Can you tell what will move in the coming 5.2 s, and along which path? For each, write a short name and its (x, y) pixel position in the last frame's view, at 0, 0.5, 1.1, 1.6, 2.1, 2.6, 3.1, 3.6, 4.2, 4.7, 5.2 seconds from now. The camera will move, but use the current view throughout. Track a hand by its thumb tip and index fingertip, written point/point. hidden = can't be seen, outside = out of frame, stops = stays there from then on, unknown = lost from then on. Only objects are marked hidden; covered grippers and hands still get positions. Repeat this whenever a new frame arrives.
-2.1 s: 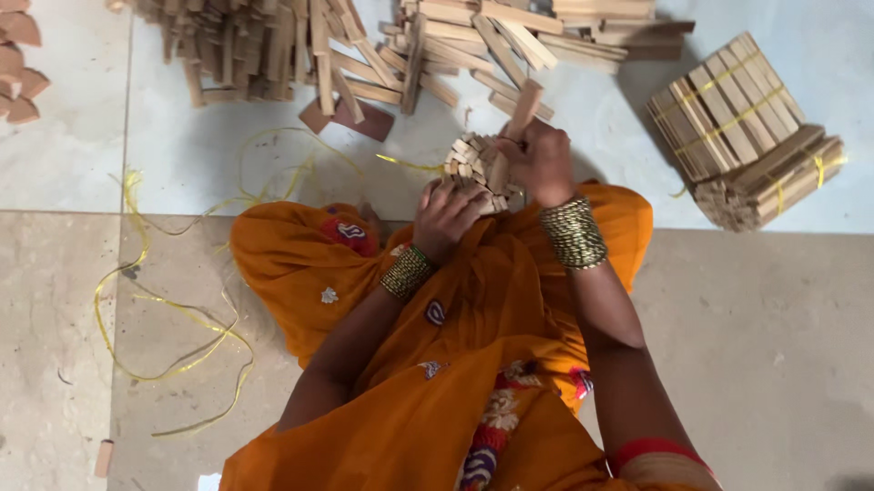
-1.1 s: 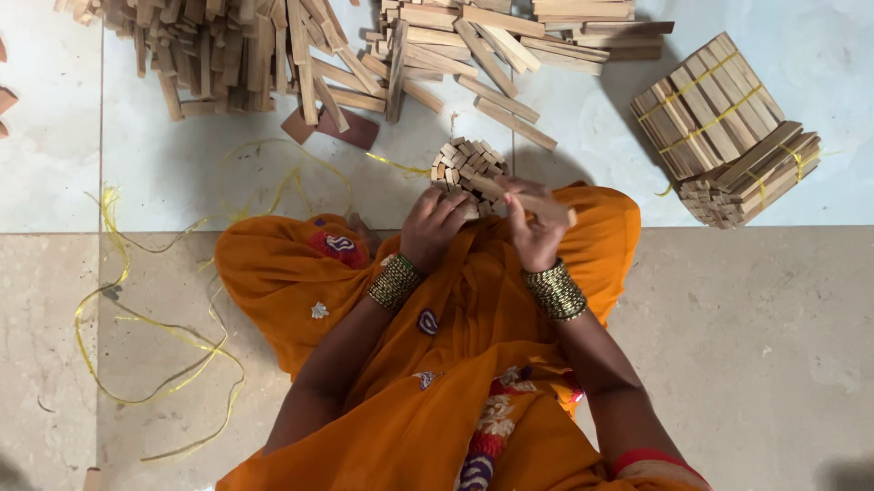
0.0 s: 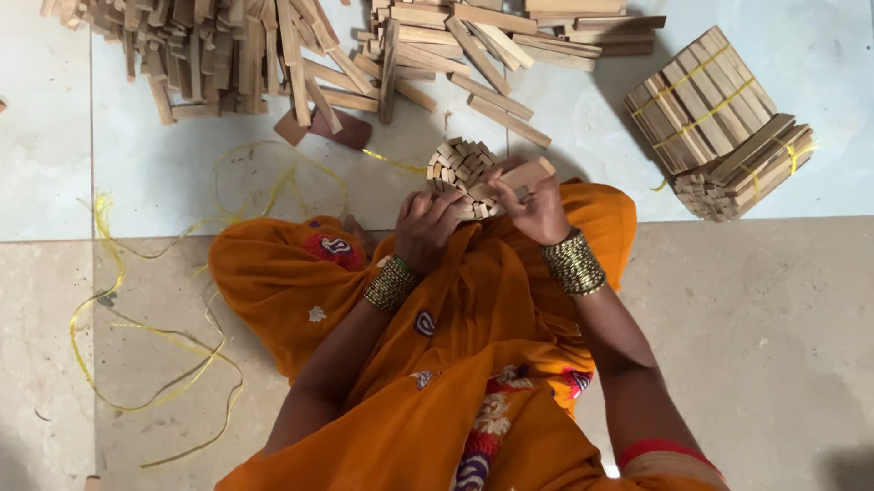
light brown wooden stick: (512, 181) (521, 174) (486, 190) hidden hidden hidden hidden hidden hidden hidden hidden
left hand: (459, 218)/(465, 198) (458, 198)/(456, 181) (471, 179)/(488, 153) (457, 213)/(412, 134) (476, 228)/(430, 143) (475, 224)/(426, 141) (456, 233)/(424, 151) (419, 152)/(449, 138) (354, 158)/(379, 125) (410, 154)/(445, 127) (412, 152)/(441, 122)
right hand: (495, 184)/(493, 181) (499, 172)/(503, 165) (468, 193)/(474, 184) (432, 177)/(440, 86) (434, 175)/(447, 98) (459, 173)/(471, 106) (552, 148)/(538, 113) (512, 151)/(475, 139) (591, 139)/(557, 102) (534, 140)/(492, 109) (507, 129)/(482, 88)

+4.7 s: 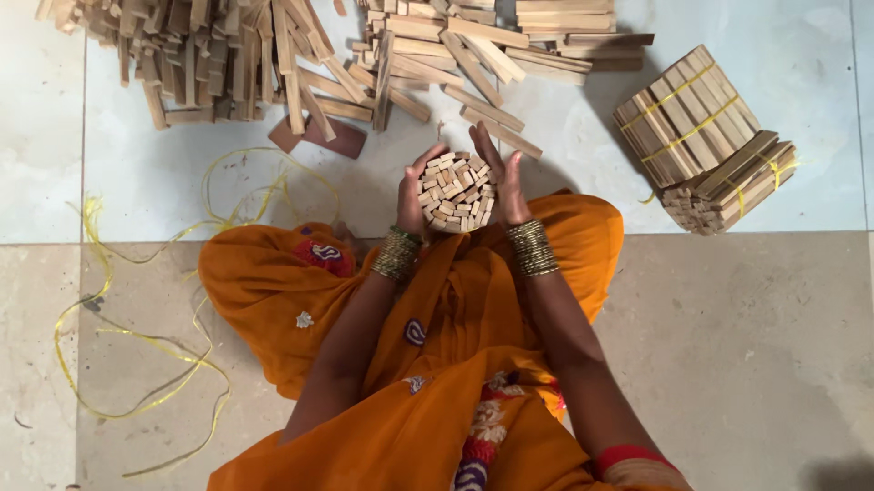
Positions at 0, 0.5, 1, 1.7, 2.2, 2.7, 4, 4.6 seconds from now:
round bundle of wooden sticks: (456, 191) (450, 192) (450, 190) (445, 182) (449, 179) (452, 183) (442, 184) (438, 182)
left hand: (402, 163)/(438, 137) (404, 161)/(434, 133) (381, 134)/(421, 113) (364, 151)/(400, 121) (393, 141)/(430, 133) (434, 150)/(442, 127) (429, 188)/(439, 178) (412, 189)/(403, 154)
right hand: (524, 152)/(484, 120) (498, 141)/(474, 100) (558, 173)/(532, 139) (518, 138)/(468, 128) (503, 144)/(462, 140) (494, 147)/(460, 144) (466, 163)/(457, 144) (472, 161)/(460, 144)

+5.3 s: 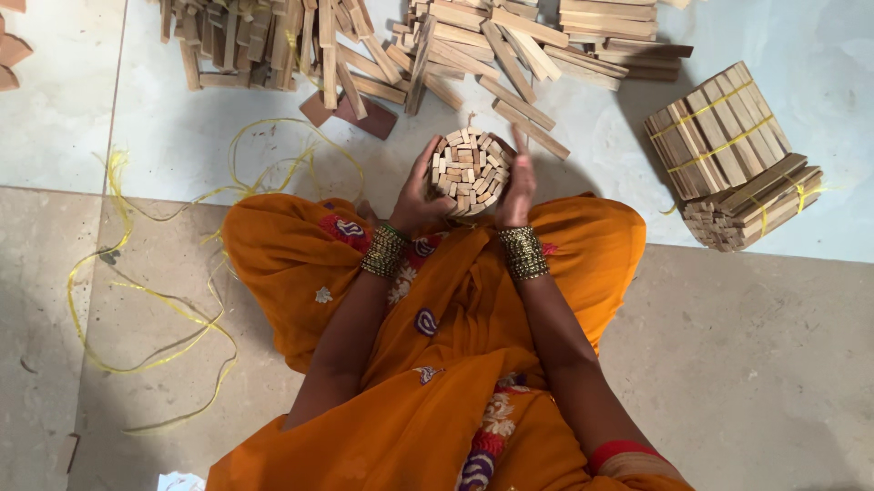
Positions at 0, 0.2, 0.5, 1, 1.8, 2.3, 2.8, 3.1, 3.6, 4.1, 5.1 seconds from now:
round bundle of wooden sticks: (470, 172) (469, 173) (466, 172) (454, 173) (439, 169) (436, 162) (427, 164) (424, 165) (425, 162) (436, 161) (454, 161)
left hand: (454, 198)/(434, 137) (459, 176)/(442, 124) (510, 202)/(507, 139) (473, 180)/(471, 137) (453, 170)/(442, 113) (401, 131)/(402, 103) (390, 137)/(386, 110) (381, 139)/(376, 110) (371, 137)/(377, 109) (355, 152)/(373, 127) (402, 165)/(416, 137)
right hand: (525, 150)/(516, 124) (525, 160)/(507, 153) (508, 160)/(477, 140) (498, 163)/(471, 166) (480, 143)/(460, 166) (479, 145)/(462, 169) (483, 144)/(454, 157) (472, 143)/(448, 155) (494, 141)/(443, 149) (497, 148)/(448, 149) (529, 151)/(485, 138)

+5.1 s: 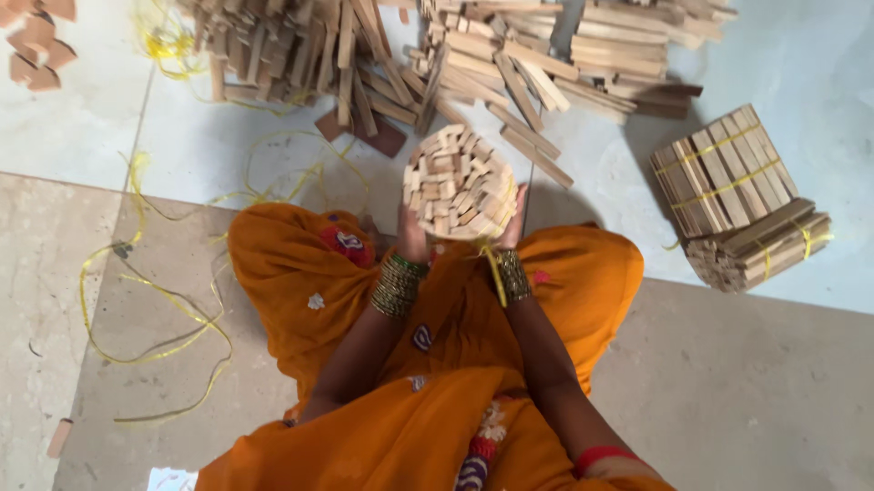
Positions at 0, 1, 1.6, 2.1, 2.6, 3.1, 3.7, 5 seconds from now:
round bundle of wooden sticks: (459, 183) (478, 181) (478, 185) (476, 195) (477, 195) (480, 195) (478, 199) (489, 206)
left hand: (406, 184)/(423, 157) (404, 169)/(420, 158) (475, 203)/(469, 163) (480, 237)/(464, 188) (472, 229)/(439, 165) (490, 239)/(444, 161) (483, 246)/(442, 156) (473, 195)/(459, 172)
right hand: (533, 178)/(492, 162) (456, 212)/(482, 134) (515, 180)/(524, 141) (514, 185)/(504, 162) (513, 189)/(511, 167) (520, 182)/(511, 159) (514, 196)/(510, 174) (472, 137)/(463, 121)

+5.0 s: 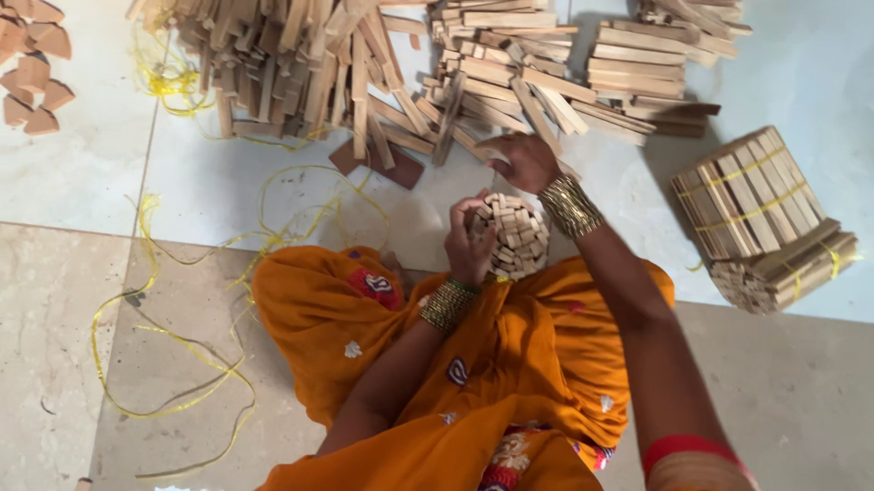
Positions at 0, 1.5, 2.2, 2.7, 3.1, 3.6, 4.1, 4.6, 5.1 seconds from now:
round bundle of wooden sticks: (511, 235) (498, 236) (499, 234) (497, 234) (494, 234) (494, 232) (492, 229) stops
grey-brown wooden stick: (448, 119) (552, 228) (542, 219) (533, 203) (524, 182) (540, 217) (542, 242) (550, 227) (529, 225)
left hand: (494, 224)/(479, 202) (491, 245)/(479, 219) (524, 270)/(485, 223) (520, 273)/(488, 227) (518, 271)/(495, 232) (477, 212)/(466, 185) stops
right hand: (489, 163)/(479, 147) (575, 201)/(549, 209) (577, 192)/(550, 199) (574, 148)/(549, 162) (545, 106)/(525, 118) (556, 179)/(538, 184) (562, 211)/(540, 213) (573, 195)/(550, 196) (560, 188)/(539, 189)

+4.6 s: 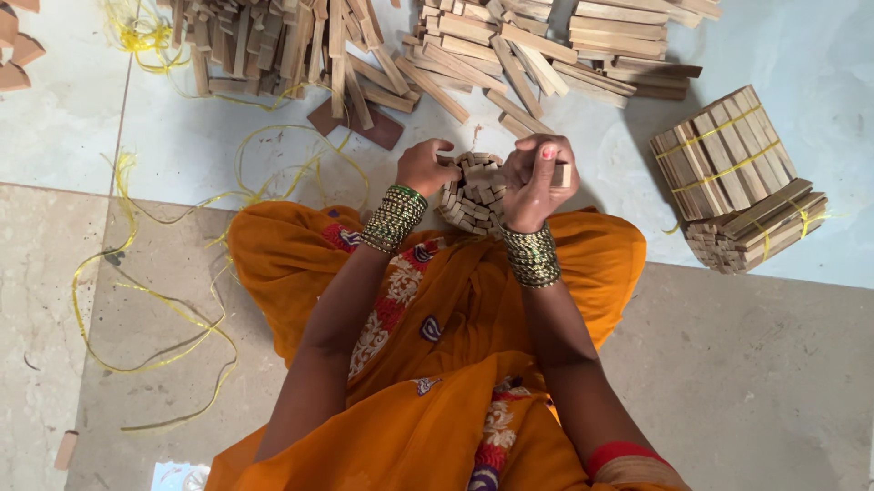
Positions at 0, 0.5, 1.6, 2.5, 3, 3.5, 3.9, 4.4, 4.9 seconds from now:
grey-brown wooden stick: (520, 176) (501, 175) (505, 140) (482, 149) (520, 138) (509, 145) (516, 155) (520, 138) (540, 144)
left hand: (457, 175)/(448, 147) (459, 174)/(451, 150) (462, 174)/(457, 153) (470, 171)/(461, 146) (470, 183)/(451, 141) (464, 183)/(451, 143) (460, 182)/(447, 144) (463, 189)/(446, 151) (487, 221)/(463, 184)
right hand: (546, 147)/(524, 150) (533, 141)/(515, 144) (531, 67)/(515, 70) (491, 116)/(482, 110) (552, 70)/(543, 73) (536, 72)/(530, 73) (558, 94)/(549, 94) (546, 76)/(542, 73) (587, 91)/(585, 85)

